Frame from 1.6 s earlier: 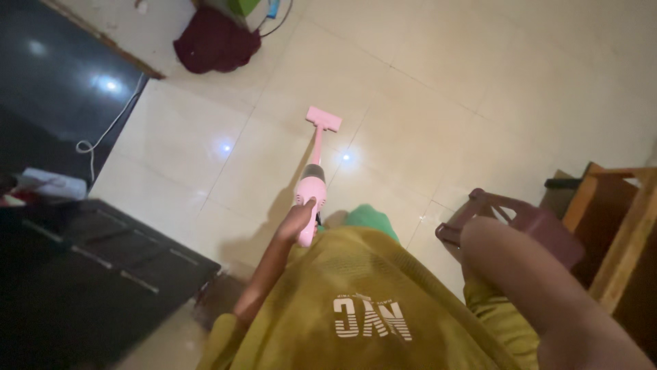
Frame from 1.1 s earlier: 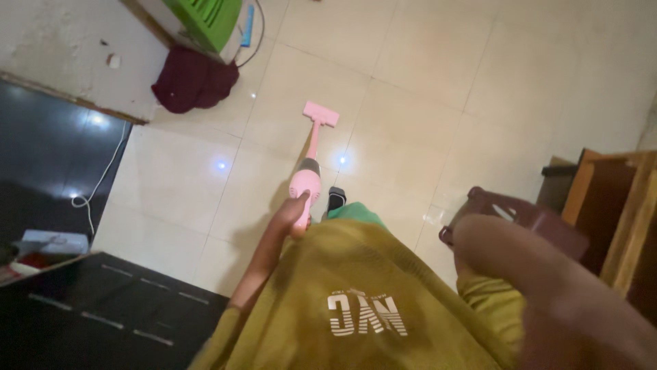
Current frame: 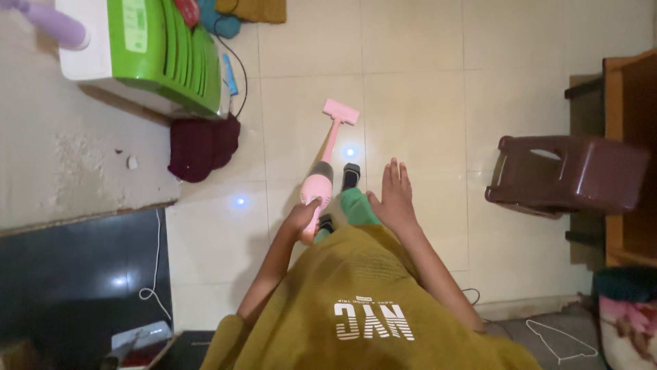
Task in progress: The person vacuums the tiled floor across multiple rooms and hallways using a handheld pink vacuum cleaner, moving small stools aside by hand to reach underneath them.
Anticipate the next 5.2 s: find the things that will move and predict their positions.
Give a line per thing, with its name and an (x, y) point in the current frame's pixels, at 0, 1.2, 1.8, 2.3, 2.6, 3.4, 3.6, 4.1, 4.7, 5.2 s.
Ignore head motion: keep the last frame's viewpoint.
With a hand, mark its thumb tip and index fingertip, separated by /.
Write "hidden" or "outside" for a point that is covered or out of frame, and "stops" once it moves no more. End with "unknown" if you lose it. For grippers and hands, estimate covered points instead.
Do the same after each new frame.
pink handheld vacuum cleaner: (321, 174) (380, 1) outside (432, 43) (430, 89) (474, 202) (483, 231) (487, 288) (456, 260) (408, 242)
left hand: (319, 199)/(317, 214) (373, 17)/(365, 43) (425, 5)/(415, 27) (437, 65)/(430, 86) (439, 114)/(434, 133) (496, 219)/(500, 231) (505, 245)/(514, 255) (517, 296)/(526, 300) (482, 264)/(488, 266) (431, 243)/(439, 244)
right hand: (368, 195)/(389, 166) (428, 28)/(455, 14) (496, 8)/outside (504, 59)/(513, 37) (502, 100)/(505, 75) (534, 170)/(519, 143) (534, 192)/(516, 168) (532, 247)/(508, 227) (497, 216)/(474, 196) (437, 216)/(410, 200)

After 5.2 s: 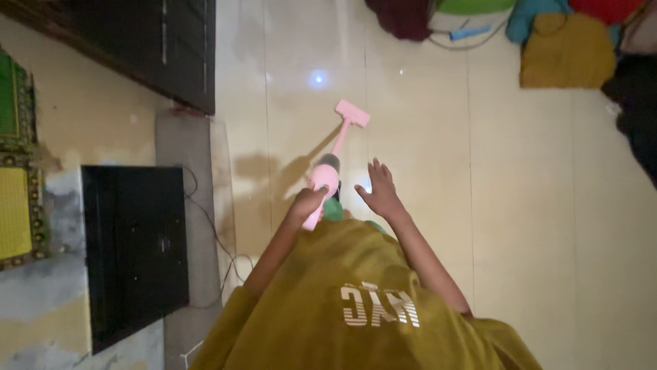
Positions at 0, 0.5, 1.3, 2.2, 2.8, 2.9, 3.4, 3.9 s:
pink handheld vacuum cleaner: (327, 165) (335, 179) (369, 291) (448, 331) (420, 311) (411, 305) (378, 270) (348, 229)
left hand: (327, 187)/(323, 200) (339, 206)/(331, 222) (384, 316)/(384, 325) (471, 350)/(481, 349) (443, 330)/(443, 329) (433, 325)/(437, 325) (393, 287)/(407, 293) (364, 241)/(379, 245)
right hand: (357, 189)/(371, 165) (385, 193)/(390, 167) (417, 276)/(405, 247) (500, 307)/(481, 282) (483, 299)/(466, 272) (473, 296)/(456, 269) (442, 252)/(430, 225) (409, 197)/(393, 171)

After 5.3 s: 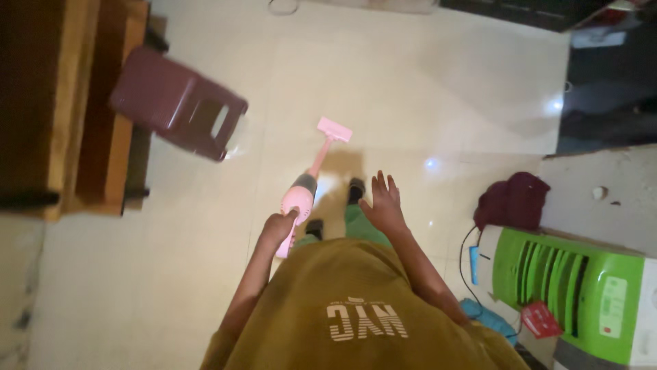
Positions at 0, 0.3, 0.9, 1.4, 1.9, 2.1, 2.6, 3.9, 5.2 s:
pink handheld vacuum cleaner: (306, 185) (284, 225) (314, 279) (300, 255) (285, 198) (291, 168) (290, 110) (368, 18) (504, 11)
left hand: (296, 208)/(293, 228) (283, 252)/(285, 270) (323, 301)/(330, 314) (307, 277)/(310, 293) (283, 224)/(285, 237) (285, 193)/(284, 209) (276, 126)/(266, 145) (350, 18)/(334, 33) (488, 11)/(466, 19)
right hand: (360, 201)/(375, 177) (342, 227)/(352, 199) (366, 282)/(370, 253) (344, 267)/(351, 237) (315, 208)/(326, 188) (308, 162)/(306, 172) (287, 107)/(272, 119) (399, 15)/(427, 27) (529, 18)/(552, 38)

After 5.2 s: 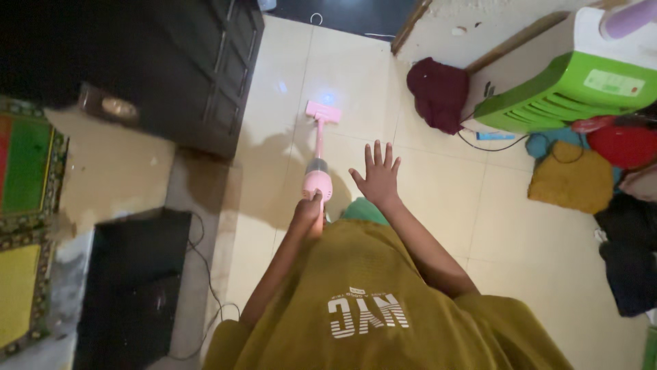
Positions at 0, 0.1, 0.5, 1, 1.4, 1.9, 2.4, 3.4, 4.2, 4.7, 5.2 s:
pink handheld vacuum cleaner: (317, 169) (319, 157) (330, 102) (336, 38) outside outside outside outside outside outside outside
left hand: (320, 189)/(323, 208) (320, 178)/(324, 197) (333, 121)/(326, 139) (338, 48)/(328, 65) outside outside outside outside outside outside outside
right hand: (351, 171)/(369, 145) (351, 159)/(370, 133) (350, 95)/(351, 105) (329, 37)/(325, 46) outside outside outside outside outside outside outside

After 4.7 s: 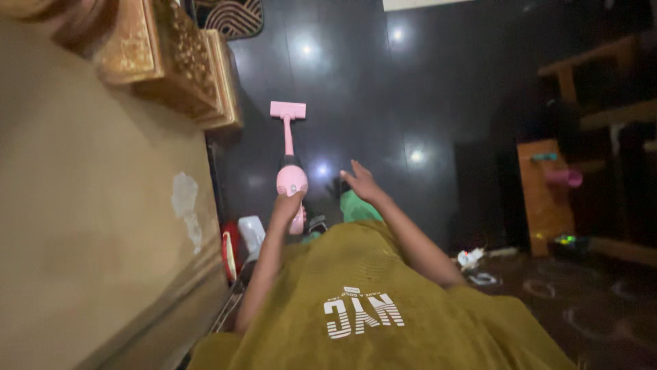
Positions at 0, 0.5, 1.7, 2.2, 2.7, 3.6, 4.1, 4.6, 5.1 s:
pink handheld vacuum cleaner: (291, 165) (292, 86) outside outside outside outside outside outside outside
left hand: (303, 188)/(300, 199) (304, 109)/(301, 122) outside outside outside outside outside outside outside
right hand: (342, 171)/(354, 158) (345, 99)/(355, 90) outside outside outside outside outside outside outside

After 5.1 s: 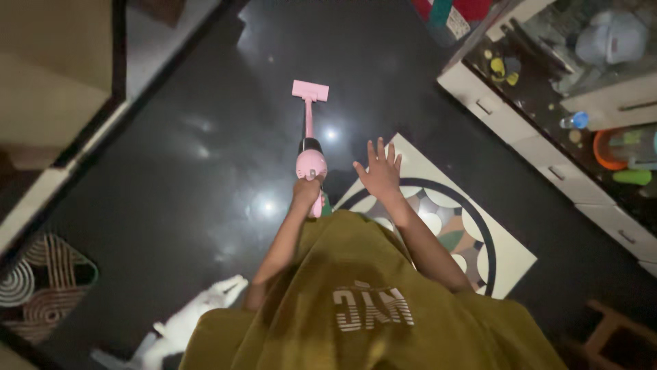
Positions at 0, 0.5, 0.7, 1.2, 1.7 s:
pink handheld vacuum cleaner: (310, 149) (308, 52) (315, 24) outside outside
left hand: (323, 172)/(320, 186) (321, 77)/(319, 93) (330, 49)/(329, 66) outside outside
right hand: (354, 164)/(371, 140) (343, 64)/(358, 44) (339, 28)/(348, 27) outside outside

